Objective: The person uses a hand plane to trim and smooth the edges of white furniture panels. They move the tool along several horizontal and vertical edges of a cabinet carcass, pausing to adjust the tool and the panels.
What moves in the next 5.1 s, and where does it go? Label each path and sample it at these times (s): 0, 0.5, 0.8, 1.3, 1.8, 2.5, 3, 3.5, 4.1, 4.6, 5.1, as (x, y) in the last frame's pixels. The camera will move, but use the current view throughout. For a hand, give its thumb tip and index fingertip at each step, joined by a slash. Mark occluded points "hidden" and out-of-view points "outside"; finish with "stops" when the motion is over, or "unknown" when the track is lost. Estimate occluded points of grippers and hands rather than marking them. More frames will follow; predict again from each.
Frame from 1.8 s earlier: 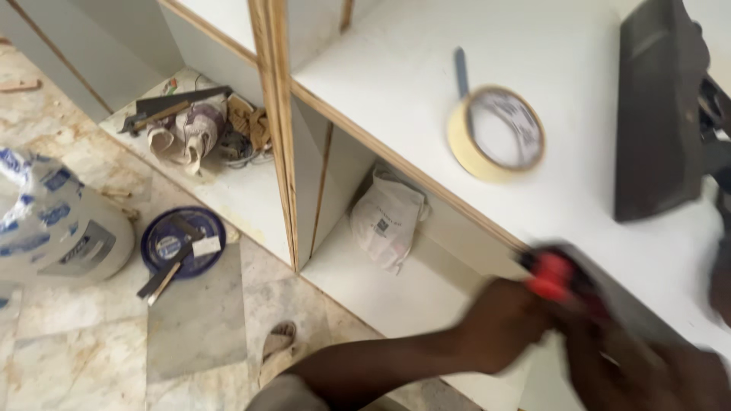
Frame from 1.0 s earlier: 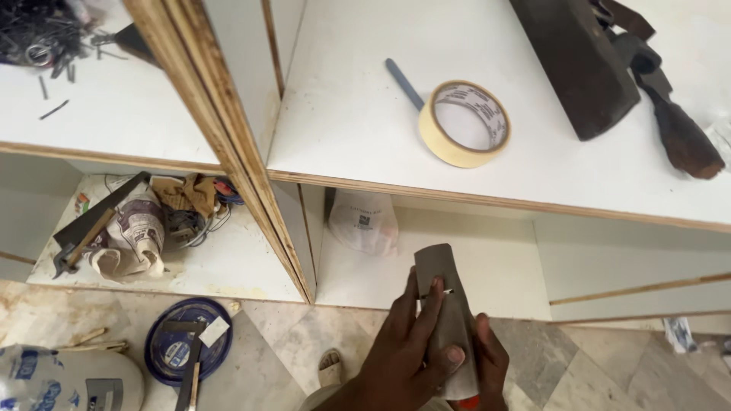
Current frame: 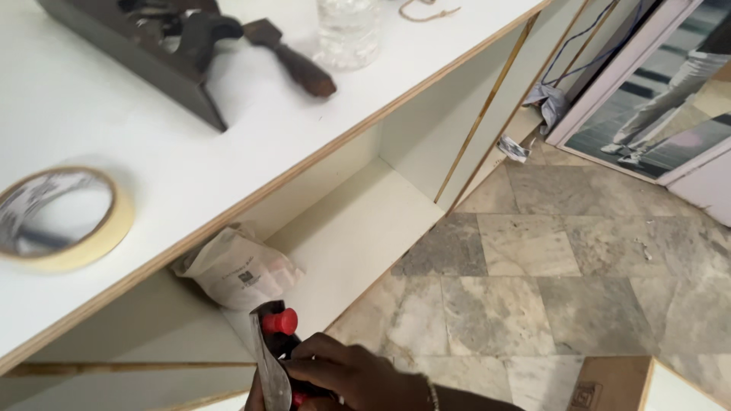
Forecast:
metal hand plane with red handles: (274, 365) outside outside outside outside (229, 232) (171, 261) (221, 292) (302, 178) (212, 291) (401, 133)
left hand: (283, 343)/(276, 318) outside outside outside outside (213, 286)/(208, 244) (155, 316)/(134, 269) (215, 351)/(200, 314) (287, 225)/(283, 180) (208, 326)/(200, 296) (405, 157)/(407, 125)
right hand: (311, 395)/(299, 369) outside outside outside (85, 354)/(101, 330) (287, 211)/(298, 196) (240, 240)/(248, 224) (265, 268)/(263, 247) (345, 164)/(347, 169) (270, 274)/(263, 250) (433, 123)/(432, 131)

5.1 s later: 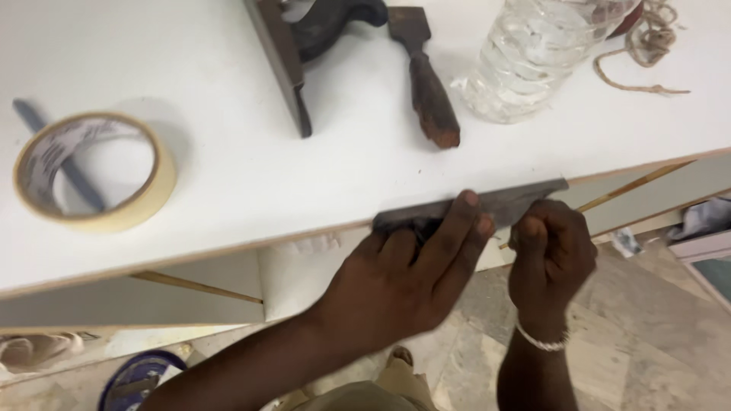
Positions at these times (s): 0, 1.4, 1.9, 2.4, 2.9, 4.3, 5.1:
metal hand plane with red handles: (474, 212) (386, 217) (374, 232) (624, 179) (451, 222) outside (516, 215)
left hand: (453, 256)/(480, 218) (353, 247)/(385, 224) (329, 280)/(347, 223) (616, 206)/(664, 176) (410, 268)/(438, 224) outside (468, 247)/(489, 210)
right hand: (530, 217)/(524, 222) (440, 213)/(437, 208) (440, 235)/(431, 237) (665, 184)/(658, 177) (499, 228)/(493, 223) outside (608, 220)/(614, 201)

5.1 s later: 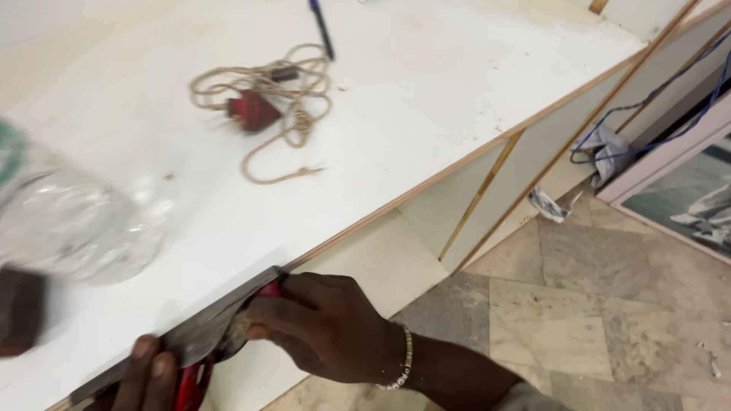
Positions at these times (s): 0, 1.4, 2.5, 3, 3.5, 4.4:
metal hand plane with red handles: (188, 345) (425, 210) (429, 210) (640, 158) (582, 252) (683, 169)
left hand: (215, 367)/(211, 323) (439, 244)/(441, 201) (423, 247)/(430, 211) (618, 202)/(636, 166) (595, 295)/(576, 232) (686, 181)/(668, 167)
right hand: (257, 332)/(254, 307) (474, 205)/(474, 202) (498, 187)/(481, 200) (693, 195)/(663, 169) (593, 262)/(574, 232) (666, 183)/(670, 173)

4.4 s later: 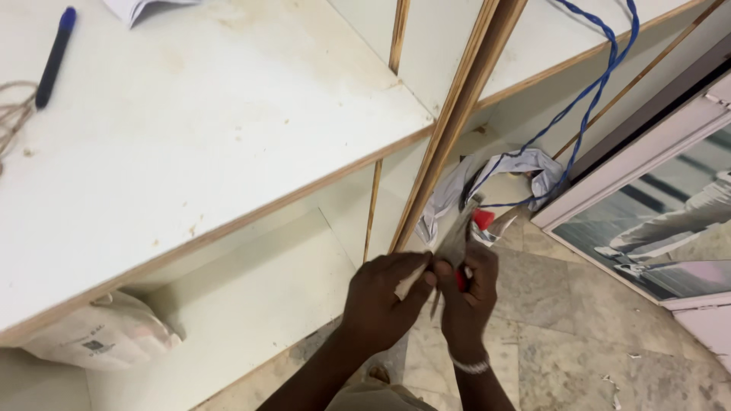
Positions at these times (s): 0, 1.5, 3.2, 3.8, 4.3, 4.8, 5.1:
metal hand plane with red handles: (453, 251) (447, 51) outside outside (582, 208) (583, 216) (590, 224)
left hand: (433, 274)/(428, 250) (404, 239)/(400, 221) outside outside (470, 66)/outside (468, 127)/(413, 2) (436, 124)/(407, 16)
right hand: (447, 261)/(457, 248) (421, 97)/(448, 109) unknown

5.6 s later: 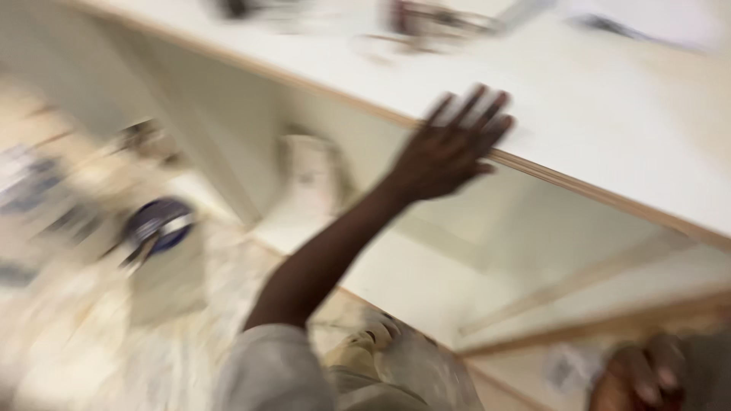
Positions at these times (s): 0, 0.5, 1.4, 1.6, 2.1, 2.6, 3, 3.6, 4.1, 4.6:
metal hand plane with red handles: (708, 371) (458, 218) outside outside outside outside outside outside outside outside
left hand: (492, 170)/(505, 117) (302, 89)/(309, 53) outside/(531, 398) outside outside outside outside outside outside outside
right hand: (730, 390)/(698, 341) (491, 235)/(471, 202) outside outside outside outside outside outside outside outside

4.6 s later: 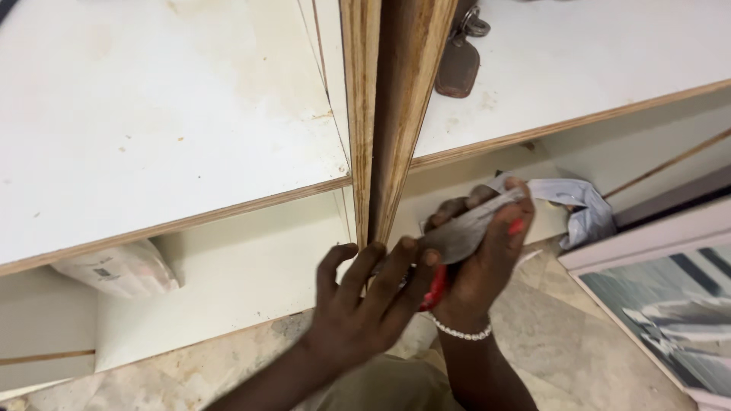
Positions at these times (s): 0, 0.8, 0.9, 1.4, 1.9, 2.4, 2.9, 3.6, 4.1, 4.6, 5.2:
metal hand plane with red handles: (459, 242) (434, 180) (443, 179) (470, 185) (499, 175) (586, 157) (629, 136) (632, 123) (542, 189) (706, 139) outside
left hand: (413, 279)/(429, 247) (409, 205)/(424, 194) (434, 210)/(448, 194) (459, 200)/(483, 188) (512, 200)/(528, 186) (581, 187)/(613, 165) (605, 169)/(644, 145) (653, 175)/(653, 162) (549, 224)/(556, 206) (672, 186)/(683, 163) outside
right hand: (517, 216)/(504, 185) (478, 181)/(508, 165) (500, 193)/(527, 172) (546, 182)/(543, 193) (555, 180)/(572, 176) (643, 152)/(647, 157) (675, 129)/(682, 139) unknown

